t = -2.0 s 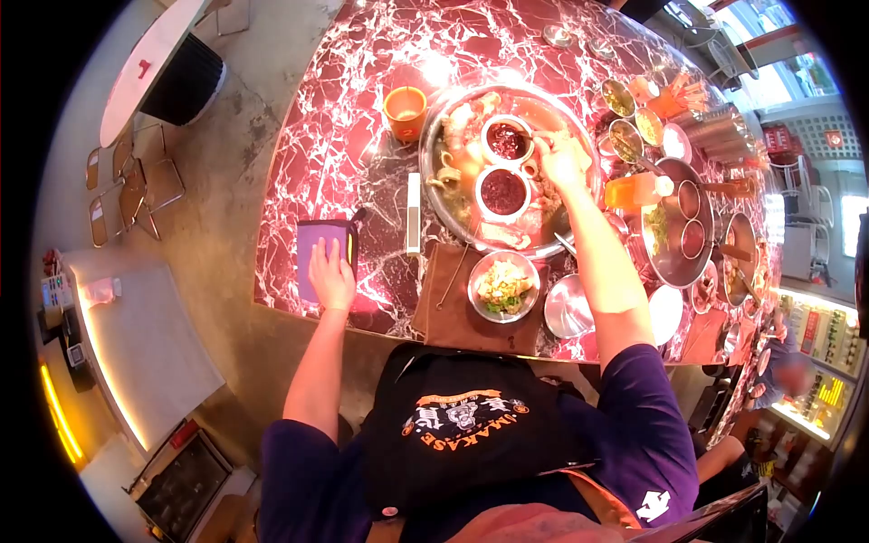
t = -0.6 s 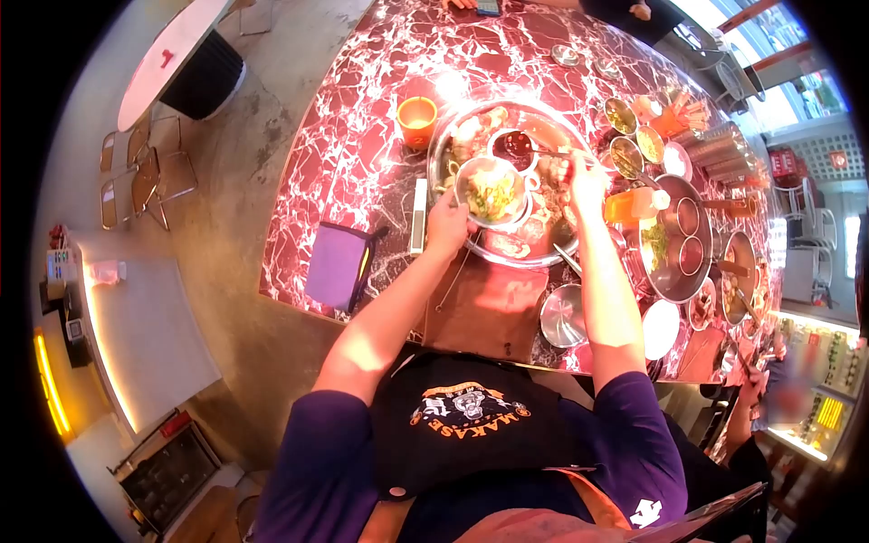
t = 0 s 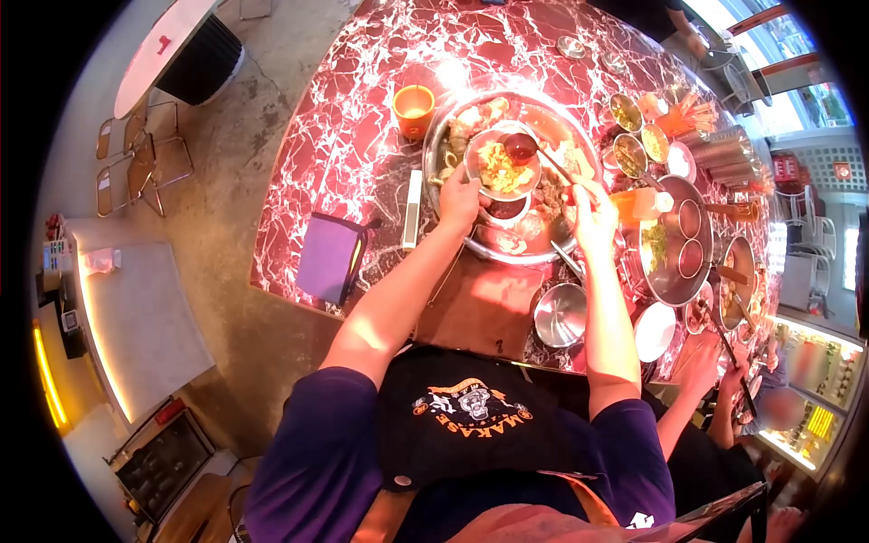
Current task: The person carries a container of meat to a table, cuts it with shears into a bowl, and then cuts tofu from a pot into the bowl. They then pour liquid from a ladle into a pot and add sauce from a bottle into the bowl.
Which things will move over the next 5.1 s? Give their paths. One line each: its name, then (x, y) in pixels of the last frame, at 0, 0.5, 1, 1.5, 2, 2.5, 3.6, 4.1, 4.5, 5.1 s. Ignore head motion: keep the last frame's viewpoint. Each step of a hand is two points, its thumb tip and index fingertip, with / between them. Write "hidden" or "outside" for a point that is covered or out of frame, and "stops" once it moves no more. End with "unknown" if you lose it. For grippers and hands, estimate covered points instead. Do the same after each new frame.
small steel bowl of food: (502, 163) (488, 187) (487, 195) (484, 191) (497, 166) (491, 175) (476, 189) (491, 167) (541, 92) (576, 57)
small sauce ladle: (539, 155) (530, 153) (527, 153) (535, 154) (528, 166) (525, 141) (529, 154) (539, 136) (529, 155) (561, 155)
left hand: (478, 182)/(474, 162) (461, 203)/(451, 183) (462, 210)/(448, 192) (461, 205)/(449, 187) (473, 182)/(469, 165) (465, 187)/(460, 168) (450, 202)/(443, 183) (464, 177)/(458, 157) (514, 99)/(515, 86) (557, 61)/(559, 59)
right hand: (578, 187)/(576, 178) (541, 154)/(541, 154) (538, 158)/(535, 160) (563, 155)/(559, 155) (574, 183)/(569, 177) (557, 176)/(556, 166) (548, 159)/(547, 157) (566, 171)/(565, 161) (534, 162)/(535, 157) (592, 256)/(594, 243)

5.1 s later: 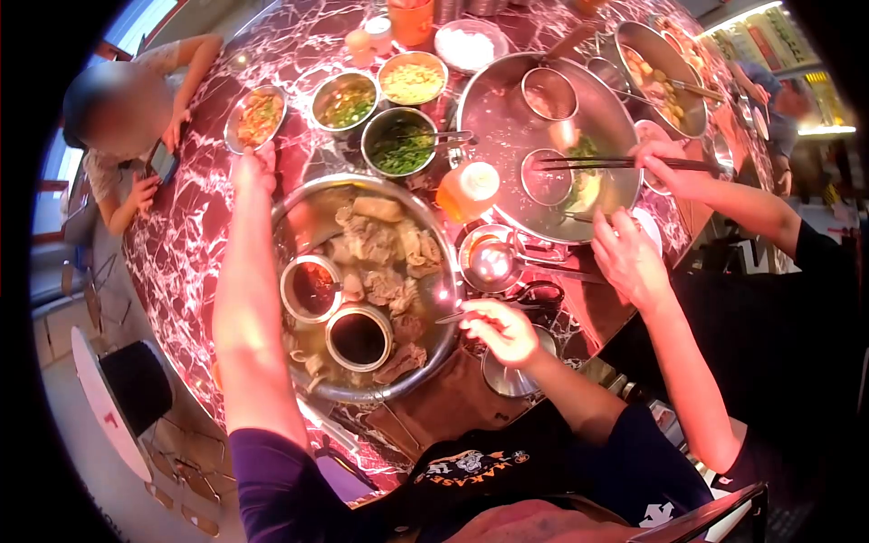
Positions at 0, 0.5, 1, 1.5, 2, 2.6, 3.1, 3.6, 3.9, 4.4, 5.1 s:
table drawer: hidden hidden hidden (369, 475) (379, 498) (374, 501) (374, 501) (374, 501) (374, 501) (377, 500) hidden
flat wooden sticks: hidden hidden hidden hidden hidden (379, 458) (385, 495) (359, 477) (342, 461) (268, 413) (267, 363)
left hand: (248, 151)/(249, 142) (298, 411)/(284, 385) (361, 491)/(341, 489) (360, 473)/(368, 464) (395, 503)/(401, 501) (384, 494)/(378, 489) (392, 536)/(393, 535) (386, 539)/(386, 534) (374, 534)/(371, 523) (367, 521)/(364, 511) (349, 499)/(346, 487)
right hand: (473, 326)/(463, 307) (460, 406)/(453, 392) (455, 446)/(451, 439) (500, 468)/(492, 461) (585, 439)/(588, 426) (401, 488)/(400, 476) (412, 501)/(417, 495) (416, 539)/(412, 531) (379, 531)/(372, 522) (334, 508)/(321, 495) (322, 471)/(312, 452)

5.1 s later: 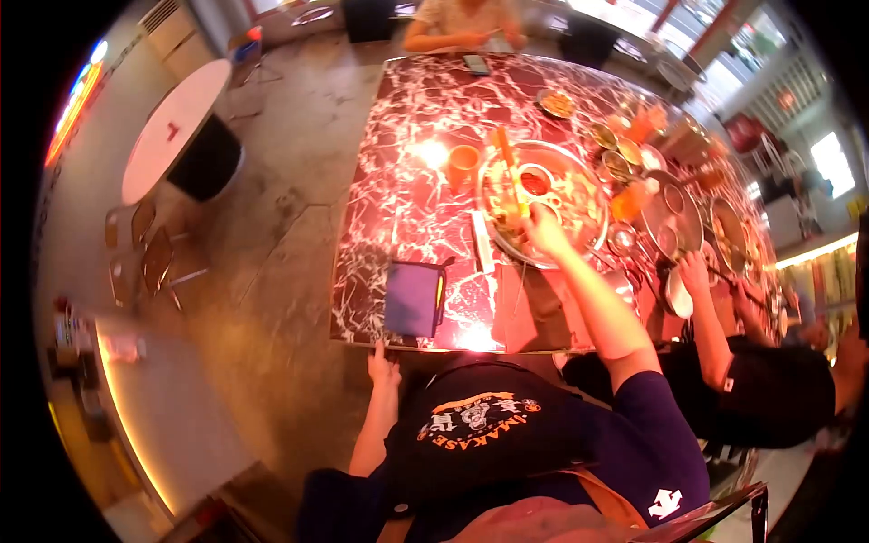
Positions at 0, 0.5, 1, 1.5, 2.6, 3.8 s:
flat wooden sticks: (511, 172) (476, 160) (467, 169) stops
left hand: (376, 340)/(375, 336) (379, 340)/(382, 342) (402, 326)/(406, 324) (423, 298)/(420, 276) stops
right hand: (523, 219)/(523, 209) (486, 164)/(495, 153) (543, 462)/(544, 462) (479, 482)/(479, 481) (535, 460)/(532, 460) (475, 443)/(475, 448)

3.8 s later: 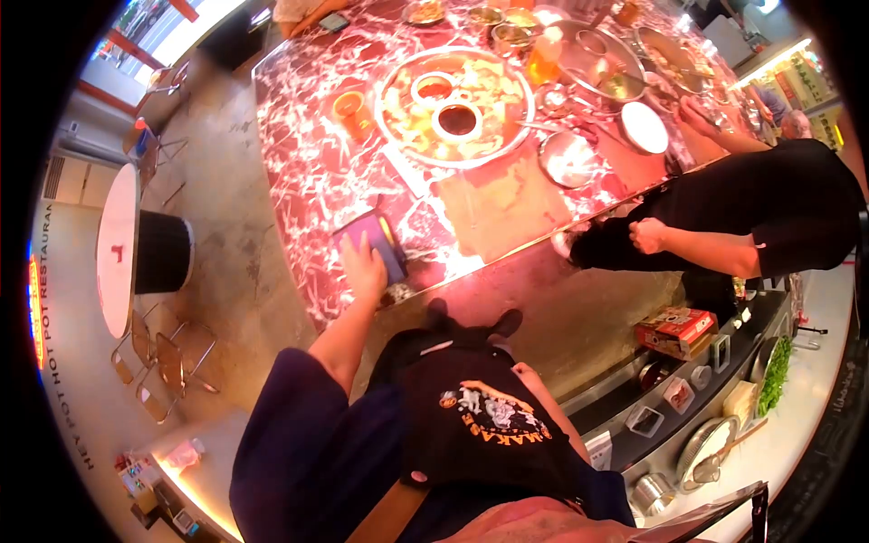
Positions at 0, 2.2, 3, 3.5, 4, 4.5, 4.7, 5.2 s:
long-handled steel saucepan: hidden hidden hidden hidden hidden (511, 275) (506, 282) (501, 294)
left hand: (373, 252)/(362, 236) (396, 287)/(384, 266) unknown
right hand: (507, 369)/(511, 374) (520, 258)/(521, 255) unknown

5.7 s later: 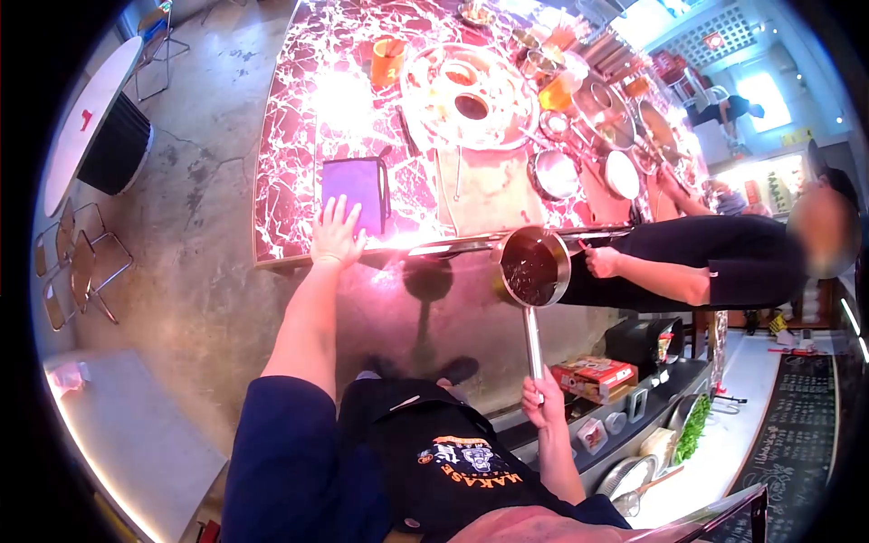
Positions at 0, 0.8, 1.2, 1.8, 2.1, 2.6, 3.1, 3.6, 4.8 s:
long-handled steel saucepan: (532, 269) (541, 44) (514, 43) (513, 41) (514, 44) (520, 42) (523, 41) (541, 41) (477, 295)
left hand: (362, 231)/(356, 203) (329, 206)/(307, 200) stops
right hand: (537, 379)/(535, 361) (566, 116)/(565, 112) (547, 103)/(544, 97) (548, 103)/(544, 93) (551, 104)/(547, 95) (553, 103)/(549, 94) (550, 101)/(547, 95) (550, 105)/(544, 104) (507, 363)/(500, 352)

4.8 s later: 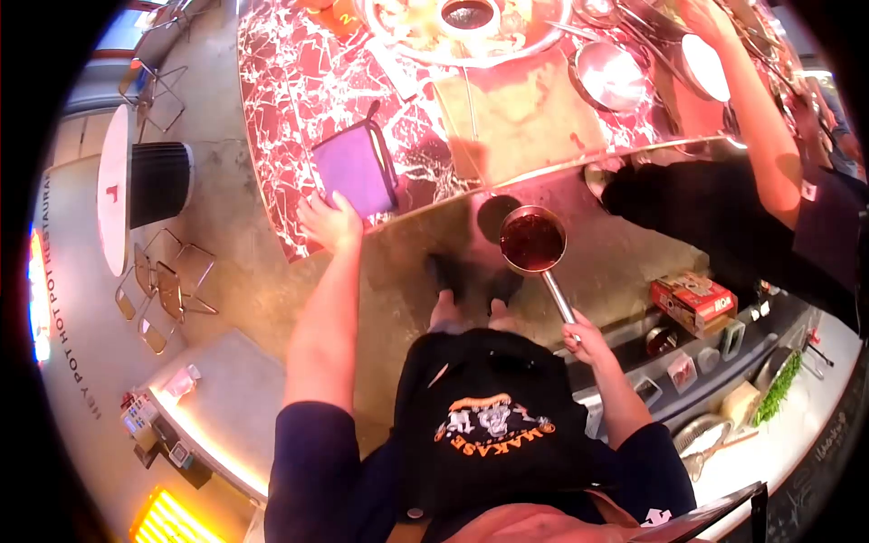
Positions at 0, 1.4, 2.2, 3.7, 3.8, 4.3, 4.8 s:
left hand: (336, 193)/(313, 194) (337, 196)/(311, 193) (378, 162)/(367, 161) (376, 182)/(366, 153) (379, 179)/(368, 151) (385, 174)/(372, 147) (398, 152)/(374, 143)
right hand: (567, 325)/(564, 307) (503, 266)/(510, 276) (476, 391)/(471, 394) (470, 347)/(469, 346) (471, 350)/(469, 348) (545, 152)/(542, 155) (458, 121)/(457, 123)

